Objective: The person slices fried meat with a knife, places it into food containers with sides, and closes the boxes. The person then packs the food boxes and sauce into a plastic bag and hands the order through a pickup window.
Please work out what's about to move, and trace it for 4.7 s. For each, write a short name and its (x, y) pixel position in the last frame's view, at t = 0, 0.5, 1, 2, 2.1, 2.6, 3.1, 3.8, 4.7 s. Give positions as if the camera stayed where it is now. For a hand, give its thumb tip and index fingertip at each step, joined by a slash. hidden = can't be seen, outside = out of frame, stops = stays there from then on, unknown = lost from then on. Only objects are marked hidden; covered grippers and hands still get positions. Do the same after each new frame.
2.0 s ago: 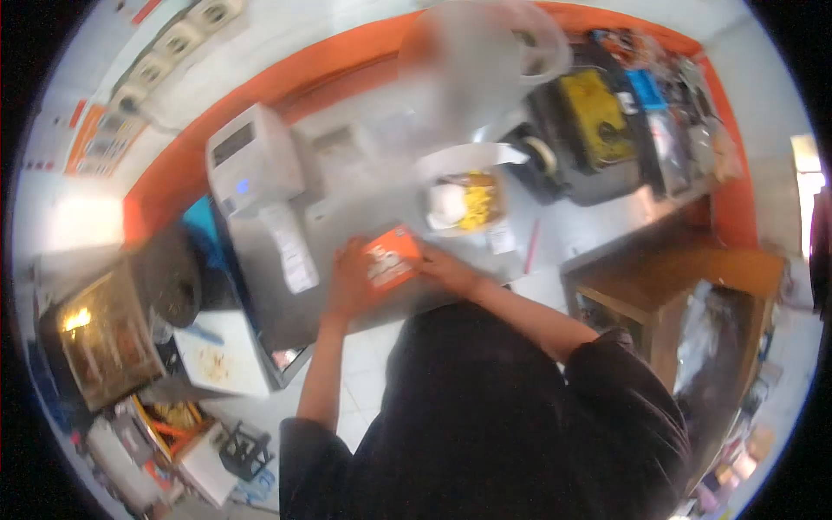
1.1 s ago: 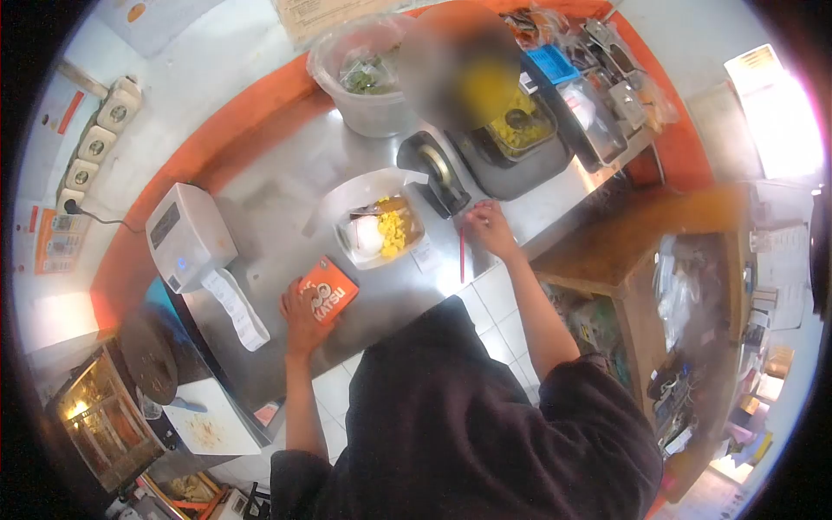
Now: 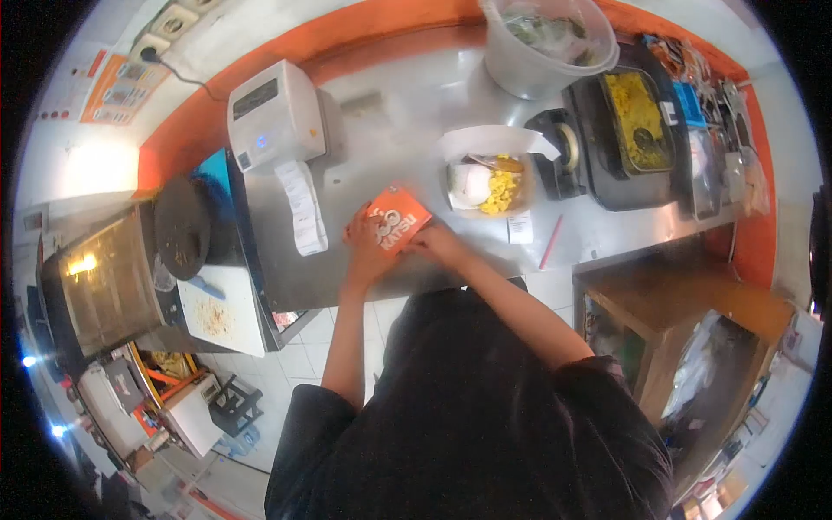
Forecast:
small orange Mang Katsu box: (394, 221) (351, 217) stops
large orange Mang Katsu box: (486, 183) (492, 183) (486, 188) (486, 192) (487, 193) (491, 188) (494, 187) (491, 185) (396, 177)
white order label: (520, 229) (520, 229) (520, 229) (520, 229) (520, 229) (520, 229) (520, 229) hidden (472, 209)
left hand: (407, 252)/(384, 221) (446, 190)/(415, 136) (487, 221)/(476, 184) (462, 224)/(464, 191) (465, 223)/(469, 189) (491, 210)/(501, 179) (495, 211)/(505, 181) (492, 212)/(501, 177) (404, 212)/(379, 167)
right hand: (407, 250)/(405, 245) (562, 155)/(566, 129) (506, 219)/(519, 178) (522, 219)/(514, 193) (522, 220)/(516, 192) (552, 203)/(556, 188) (576, 209)/(576, 211) (495, 213)/(497, 224) (479, 209)/(479, 201)

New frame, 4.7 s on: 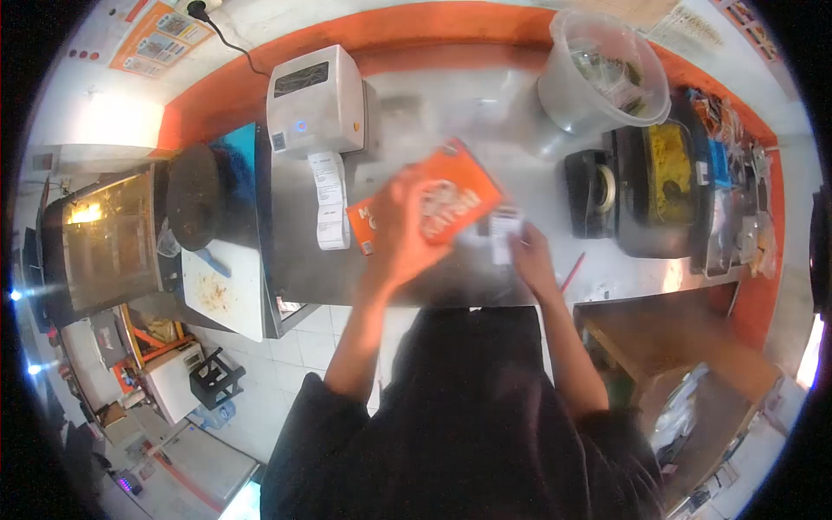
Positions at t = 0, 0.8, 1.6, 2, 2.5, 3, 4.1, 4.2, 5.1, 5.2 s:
large orange Mang Katsu box: (445, 194) (386, 217) (618, 410) (633, 464) stops
clear plastic carrier bag: hidden hidden hidden hidden (670, 442) (665, 445) (673, 483) (678, 493) outside outside
white order label: (504, 235) (421, 237) (590, 442) (616, 476) hidden hidden hidden hidden hidden hidden
left hand: (447, 231)/(433, 182) (351, 236)/(346, 228) (607, 385)/(612, 366) (641, 447)/(646, 435) (665, 441)/(666, 440) (671, 439)/(672, 437) (682, 500)/(682, 493) (693, 490)/(689, 489) outside/(646, 516) outside
right hand: (511, 236)/(512, 228) (437, 202)/(441, 197) (619, 432)/(622, 414) (625, 479)/(622, 471) (627, 484)/(626, 482) (657, 451)/(658, 447) (672, 465)/(673, 455) (678, 489)/(681, 478) outside outside

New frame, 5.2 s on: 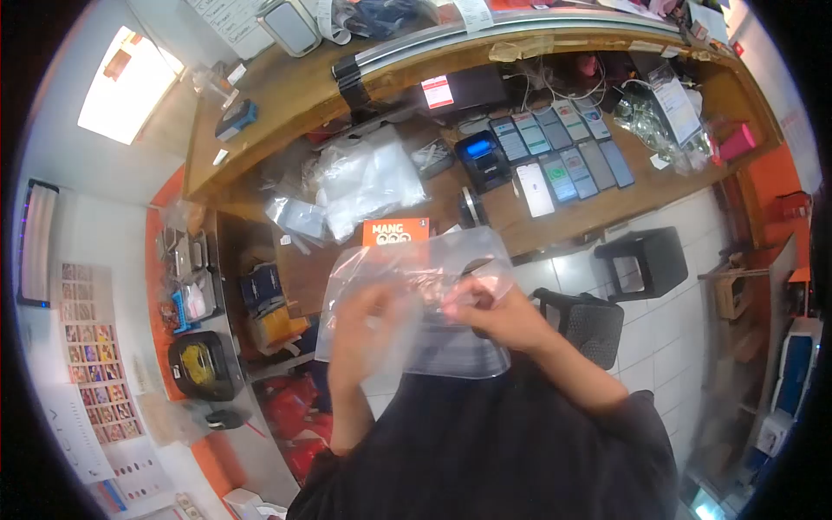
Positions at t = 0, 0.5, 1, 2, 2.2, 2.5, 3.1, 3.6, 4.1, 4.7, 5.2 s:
large orange Mang Katsu box: (395, 238) (395, 238) (395, 238) (395, 238) (395, 238) (395, 238) (395, 238) (395, 238) (395, 238) (381, 228) (294, 301)
clear plastic carrier bag: (419, 305) (411, 320) (322, 309) (284, 324) (284, 311) (296, 269) (295, 269) (285, 278) (307, 281) (309, 280) (295, 269)
left hand: (406, 308)/(398, 287) (378, 345)/(368, 321) (295, 315)/(289, 312) (279, 312)/(276, 303) (279, 313)/(272, 300) (262, 283)/(257, 277) (271, 277)/(261, 270) (256, 267)/(242, 237) (264, 305)/(261, 289) (282, 306)/(279, 279) (284, 316)/(269, 273)
right hand: (448, 313)/(449, 310) (384, 349)/(396, 327) (316, 319)/(328, 312) (295, 297)/(307, 294) (293, 295)/(308, 293) (336, 256)/(335, 251) (326, 260)/(330, 268) (284, 275)/(286, 270) (317, 298)/(319, 286) (372, 247)/(371, 202) (303, 314)/(284, 268)

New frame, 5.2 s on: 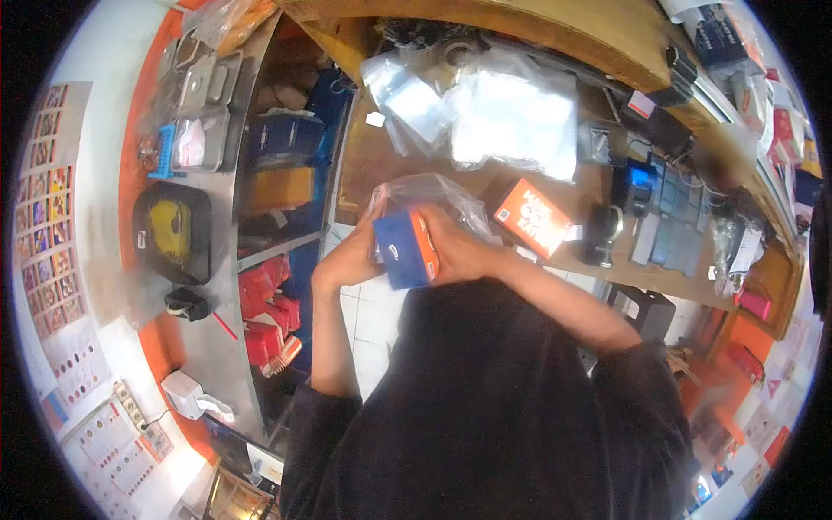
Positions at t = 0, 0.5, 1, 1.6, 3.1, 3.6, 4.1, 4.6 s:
small orange Mang Katsu box: (534, 217) (534, 217) (534, 217) (531, 210) (525, 189) (421, 207) (422, 209) (449, 207)
large orange Mang Katsu box: (410, 247) (420, 199) (410, 204) (418, 204) (418, 204) (418, 204) hidden hidden
clear plastic carrier bag: (435, 208) (407, 207) (409, 211) (417, 214) (420, 211) (422, 205) (421, 212) (417, 227)
white order label: (526, 253) hidden hidden (522, 254) (538, 200) (423, 209) (421, 209) (445, 215)
left hand: (384, 261)/(385, 191) (342, 228)/(333, 171) (347, 238)/(356, 202) (369, 249)/(368, 213) (368, 245)/(362, 202) (363, 252)/(346, 201) (331, 239)/(349, 208) (378, 163)/(377, 118)
right hand: (424, 278)/(419, 198) (416, 211)/(407, 178) (425, 229)/(414, 193) (517, 253)/(524, 223) (521, 221)/(542, 193) (416, 237)/(405, 202) (462, 222)/(463, 202) (525, 76)/(527, 68)

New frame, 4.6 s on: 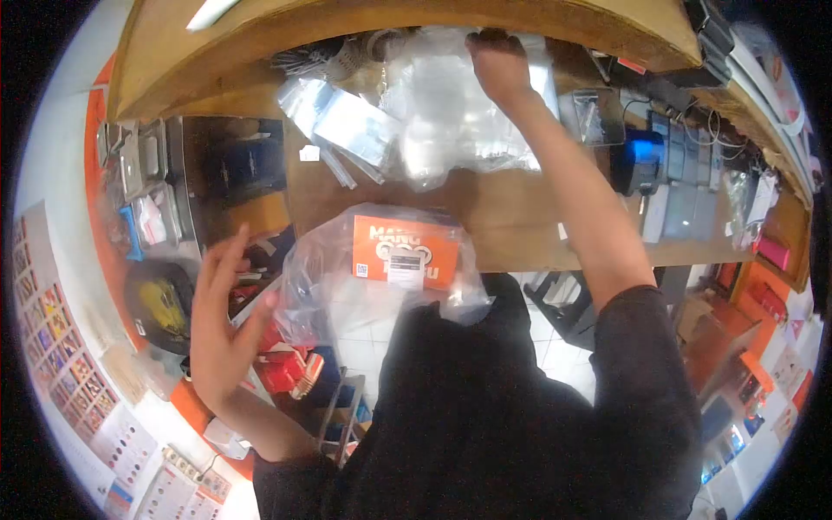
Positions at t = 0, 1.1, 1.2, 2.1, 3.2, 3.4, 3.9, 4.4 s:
small orange Mang Katsu box: (404, 252) (404, 252) (404, 252) (404, 252) (404, 252) (404, 252) (422, 243) (425, 251)
clear plastic carrier bag: (383, 270) (383, 270) (383, 270) (383, 270) (360, 321) (360, 341) (417, 250) (423, 265)
small clear plastic packet: hidden (487, 82) (494, 86) (445, 165) hidden hidden hidden hidden
left hand: (280, 297)/(259, 235) (452, 44)/(440, 36) (468, 67)/(457, 50) (405, 254)/(348, 177) (285, 360)/(259, 324) (290, 353)/(225, 297) (410, 267)/(405, 230) (451, 271)/(451, 243)
right hand: (474, 53)/(474, 41) (530, 76)/(525, 76) (541, 77)/(534, 78) (470, 166)/(458, 132) (455, 361)/(468, 337) (468, 399)/(467, 319) (430, 269)/(424, 249) (436, 320)/(423, 301)

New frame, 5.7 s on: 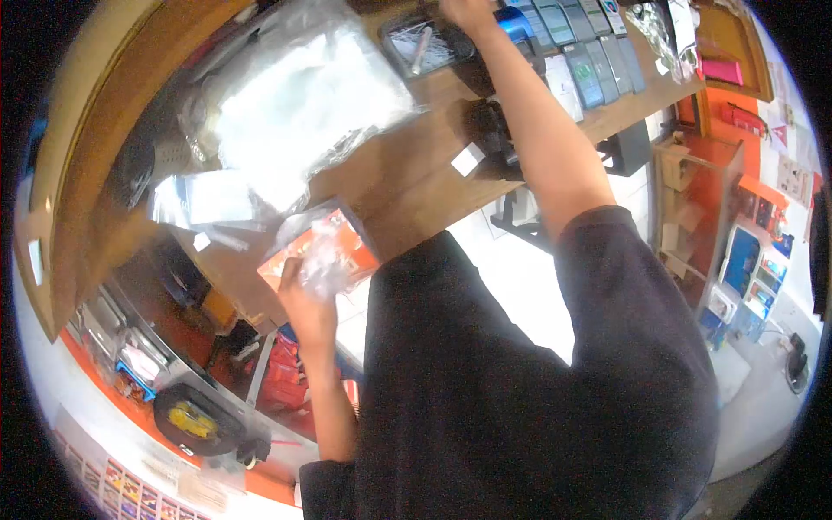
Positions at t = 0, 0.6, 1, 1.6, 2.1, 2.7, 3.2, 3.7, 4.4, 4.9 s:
small orange Mang Katsu box: (318, 256) (312, 253) (313, 272) (319, 268) (320, 265) (323, 277) (319, 268) (315, 259) (322, 250) (322, 250)
clear plastic carrier bag: (320, 260) (313, 270) (315, 293) (321, 291) (319, 288) (331, 295) (326, 287) (315, 279) (311, 248) (311, 248)
left hand: (327, 267)/(319, 253) (316, 296)/(297, 283) (320, 304)/(318, 298) (316, 312)/(313, 299) (315, 310)/(308, 297) (339, 310)/(321, 306) (328, 302)/(317, 296) (327, 298)/(298, 288) (469, 127)/(445, 113) (495, 94)/(471, 83)
right hand: outside (333, 262)/(338, 260) (324, 290)/(328, 290) (324, 302)/(319, 298) (321, 296)/(314, 287) (356, 312)/(356, 306) (355, 302)/(347, 301) (334, 299)/(323, 297) unknown

